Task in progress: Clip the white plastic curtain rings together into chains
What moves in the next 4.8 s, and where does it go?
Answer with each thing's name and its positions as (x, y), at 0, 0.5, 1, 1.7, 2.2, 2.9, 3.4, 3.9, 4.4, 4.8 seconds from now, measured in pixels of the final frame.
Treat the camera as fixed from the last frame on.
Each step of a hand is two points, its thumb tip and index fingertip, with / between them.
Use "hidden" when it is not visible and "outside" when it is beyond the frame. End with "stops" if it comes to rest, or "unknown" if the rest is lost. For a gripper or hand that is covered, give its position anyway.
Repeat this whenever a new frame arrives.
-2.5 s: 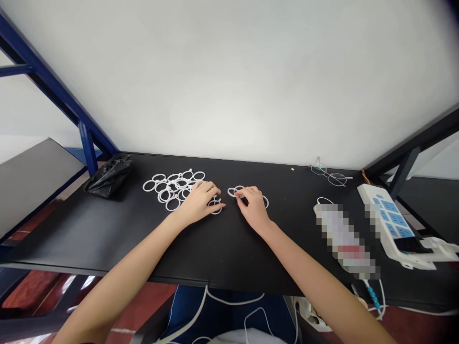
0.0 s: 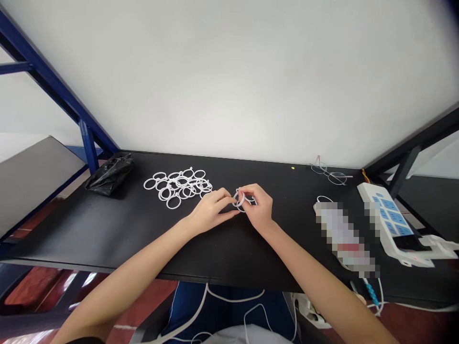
white plastic curtain ring: (240, 199) (226, 189) (222, 193) (223, 198) (224, 204) (220, 202) (215, 201) stops
left hand: (236, 210)/(236, 204) (223, 185)/(221, 195) (226, 189)/(229, 186) (225, 189)/(228, 201) (229, 197)/(226, 208) (227, 197)/(223, 208) (227, 211)/(219, 199) (224, 204)/(222, 194) (225, 207)/(223, 195) (226, 208)/(224, 195)
right hand: (241, 193)/(238, 194) (235, 197)/(233, 192) (232, 199)/(229, 199) (232, 204)/(231, 212) (233, 204)/(232, 213) (231, 207)/(231, 214) (232, 199)/(237, 210) (230, 202)/(234, 209) (231, 203)/(229, 202) (233, 203)/(227, 200)

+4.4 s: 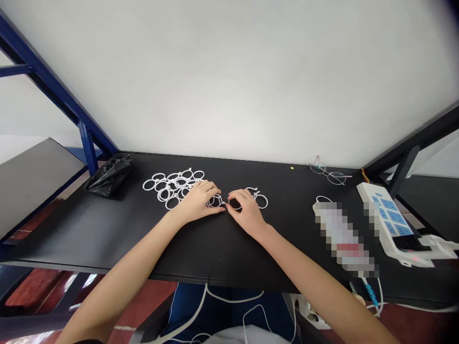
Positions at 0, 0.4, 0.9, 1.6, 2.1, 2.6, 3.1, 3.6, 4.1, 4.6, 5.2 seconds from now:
white plastic curtain ring: (235, 203) (235, 203) (230, 202) (216, 198) (217, 200) (216, 202) (219, 203) (219, 205) (219, 205) (216, 198) (220, 190)
white plastic curtain ring: (250, 194) (250, 194) (250, 194) (250, 194) (250, 194) (250, 194) (250, 194) (250, 194) (250, 194) (250, 193) (233, 197)
white plastic curtain ring: (261, 202) (261, 202) (261, 202) (261, 202) (261, 202) (261, 202) (261, 202) (261, 202) (261, 202) (261, 202) (249, 199)
left hand: (224, 208)/(222, 196) (224, 209)/(223, 195) (229, 209)/(232, 199) (219, 189)/(226, 191) (227, 206)/(223, 197) (220, 201)/(222, 200) (218, 193)/(225, 206) (219, 192)/(224, 208) (219, 193)/(224, 208) (227, 201)/(219, 199) (224, 200)/(225, 189)
right hand: (229, 203)/(228, 203) (231, 203)/(226, 201) (227, 205)/(230, 201) (229, 203)/(226, 201) (227, 206)/(227, 206) (224, 207)/(226, 206) (226, 209)/(231, 218) (226, 210)/(231, 222) (226, 209)/(229, 221) (233, 198)/(232, 188) (235, 205)/(225, 193)

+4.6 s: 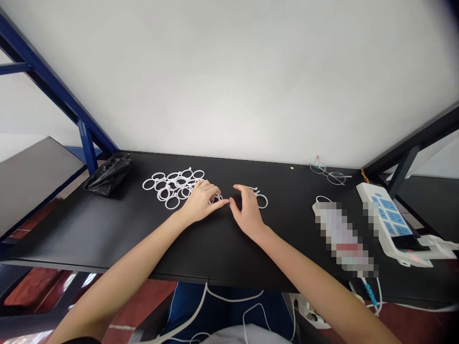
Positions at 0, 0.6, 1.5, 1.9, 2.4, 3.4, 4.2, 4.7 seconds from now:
white plastic curtain ring: (216, 198) (220, 190) stops
white plastic curtain ring: (250, 193) (233, 197) (234, 196) (233, 195) (227, 195) (222, 195) stops
white plastic curtain ring: (261, 201) (249, 199) hidden hidden hidden hidden hidden hidden
left hand: (227, 200)/(219, 198) (224, 199)/(225, 188) (224, 198)/(227, 191) (226, 202)/(230, 199) (226, 200)/(219, 201) (224, 198)/(218, 200) (224, 198)/(226, 192) (223, 199)/(229, 187)

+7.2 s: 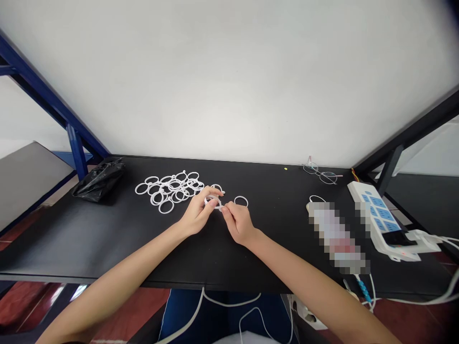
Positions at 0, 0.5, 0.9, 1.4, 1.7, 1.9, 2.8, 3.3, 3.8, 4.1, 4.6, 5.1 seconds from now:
white plastic curtain ring: (241, 202) (241, 202) (241, 202) (241, 202) hidden hidden hidden hidden (230, 193) (223, 197) (218, 199) (216, 204)
left hand: (216, 198)/(223, 196) (216, 198)/(219, 202) (217, 199)/(217, 202) (217, 198)/(218, 200) (220, 200)/(219, 195) (221, 205)/(217, 196) (218, 204)/(221, 194) (221, 208)/(222, 195) (224, 211)/(226, 193) (223, 208)/(226, 192) (213, 197)/(222, 193) (217, 199)/(222, 205)
right hand: (225, 208)/(226, 220) (225, 209)/(226, 222) (225, 207)/(225, 219) (224, 206)/(226, 218) (228, 202)/(227, 208) (234, 206)/(227, 204) (236, 208)/(224, 207) (237, 199)/(227, 202) (230, 200)/(221, 202) (224, 204)/(222, 197) (226, 202)/(226, 204) (224, 208)/(226, 215)

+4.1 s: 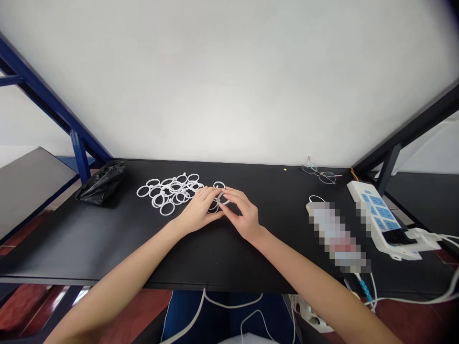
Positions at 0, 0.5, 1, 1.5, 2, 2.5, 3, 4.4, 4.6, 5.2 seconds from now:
pile of white curtain rings: (171, 192) (171, 192) (171, 192) (171, 192) (171, 192) (180, 194) (179, 194) (215, 198) (232, 197) (237, 200)
white plastic curtain ring: (223, 198) (218, 200) (216, 205) (216, 205) (212, 206) (212, 216) hidden hidden hidden hidden
left hand: (223, 209)/(225, 193) (213, 198)/(222, 194) (217, 199)/(222, 206) (217, 200)/(219, 208) (214, 200)/(208, 193) (176, 179)/(173, 173) (168, 186)/(168, 175) (221, 205)/(218, 178) (238, 208)/(235, 179) (208, 225)/(208, 200)
right hand: (224, 205)/(221, 198) (226, 203)/(226, 205) (224, 208)/(226, 216) (225, 208)/(228, 219) (230, 202)/(239, 214) (212, 215)/(220, 192) (188, 221)/(195, 180) (215, 207)/(212, 179) (232, 207)/(230, 180) (247, 188)/(247, 181)

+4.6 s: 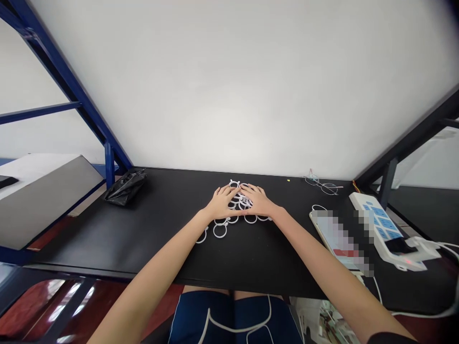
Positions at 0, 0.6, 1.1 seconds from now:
left hand: (245, 214)/(242, 188) (218, 227)/(217, 205) (210, 237)/(208, 230)
right hand: (239, 213)/(237, 189) (253, 195)/(253, 189) (264, 188)/(263, 192)

